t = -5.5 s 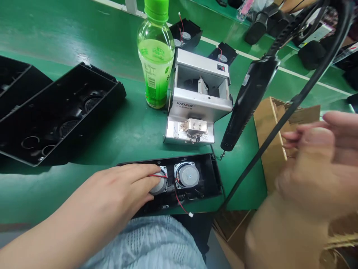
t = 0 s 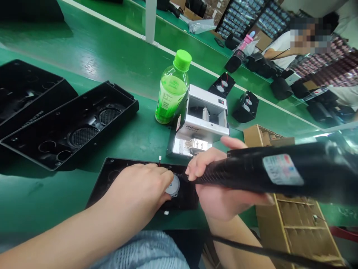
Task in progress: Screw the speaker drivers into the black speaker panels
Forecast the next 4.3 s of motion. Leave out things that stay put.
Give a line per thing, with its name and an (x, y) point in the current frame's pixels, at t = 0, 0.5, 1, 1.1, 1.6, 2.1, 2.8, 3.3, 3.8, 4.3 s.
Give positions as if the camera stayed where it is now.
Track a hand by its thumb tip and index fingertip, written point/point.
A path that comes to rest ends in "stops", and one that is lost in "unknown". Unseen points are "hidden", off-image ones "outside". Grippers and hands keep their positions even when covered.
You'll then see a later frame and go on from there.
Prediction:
black electric screwdriver: (274, 172) (288, 134) (304, 144) (316, 159) (357, 220) (355, 144) (327, 163) (301, 203) (337, 207) outside
black speaker panel with two silver drivers: (145, 187) (144, 187) (146, 187) (145, 187) (142, 196) (142, 196) (141, 189) (146, 189) (150, 191) (150, 191)
left hand: (163, 192)/(162, 190) (162, 192)/(163, 192) (164, 193)/(167, 186) (169, 188)/(173, 178) (189, 196)/(195, 197) (201, 109)/(208, 115) (148, 187)/(156, 179) (165, 191)/(170, 189) (173, 156)/(176, 157) (180, 159)/(186, 153)

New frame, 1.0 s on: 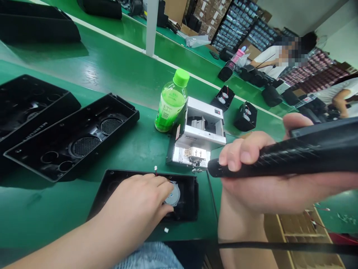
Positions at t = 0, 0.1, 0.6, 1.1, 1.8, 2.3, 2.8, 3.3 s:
black electric screwdriver: (288, 155) (299, 169) (334, 223) (323, 158) (306, 173) (291, 209) (321, 212) outside
black speaker panel with two silver drivers: (147, 197) (146, 196) (145, 206) (145, 206) (143, 199) (147, 198) (152, 200) (152, 200)
left hand: (164, 202)/(167, 195) (170, 196)/(173, 186) (189, 204)/(195, 206) (199, 121)/(205, 126) (150, 197)/(158, 188) (166, 201)/(171, 198) (173, 167)/(177, 167) (180, 169)/(185, 162)

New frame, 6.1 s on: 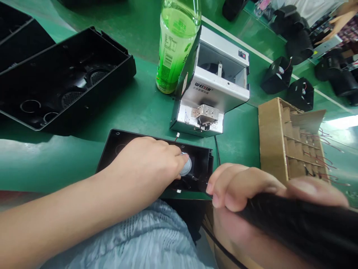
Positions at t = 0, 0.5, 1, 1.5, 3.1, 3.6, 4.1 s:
black electric screwdriver: (291, 223) hidden hidden hidden hidden hidden (193, 122)
black speaker panel with two silver drivers: (157, 163) (155, 167) (153, 163) (151, 160) (147, 164) (143, 162) (145, 164)
left hand: (171, 170)/(180, 163) (174, 174)/(181, 163) (175, 187)/(170, 179) (177, 192)/(175, 174) (168, 193)/(174, 175) (159, 189)/(175, 176) (163, 191)/(174, 178)
right hand: (293, 200)/(264, 213) (259, 216)/(280, 219) unknown

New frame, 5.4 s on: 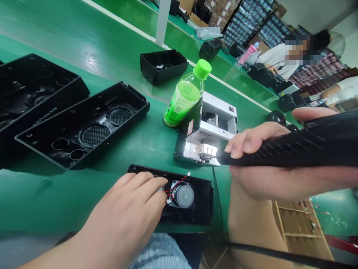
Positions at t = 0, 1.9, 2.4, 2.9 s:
black electric screwdriver: (294, 147) (246, 262) (233, 261) (222, 260)
left hand: (159, 197)/(159, 206) (149, 199)/(155, 199) (150, 200)/(154, 201) (150, 200)/(153, 202)

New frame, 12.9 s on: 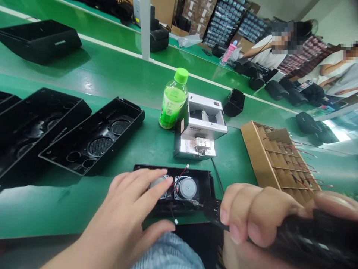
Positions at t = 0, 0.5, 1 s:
black electric screwdriver: (291, 235) (233, 225) (220, 223)
left hand: (163, 210)/(172, 182) (156, 207)/(162, 181) (158, 208)/(162, 183)
right hand: (338, 211)/(300, 245) (235, 203)/(234, 222) (210, 224)/(204, 228)

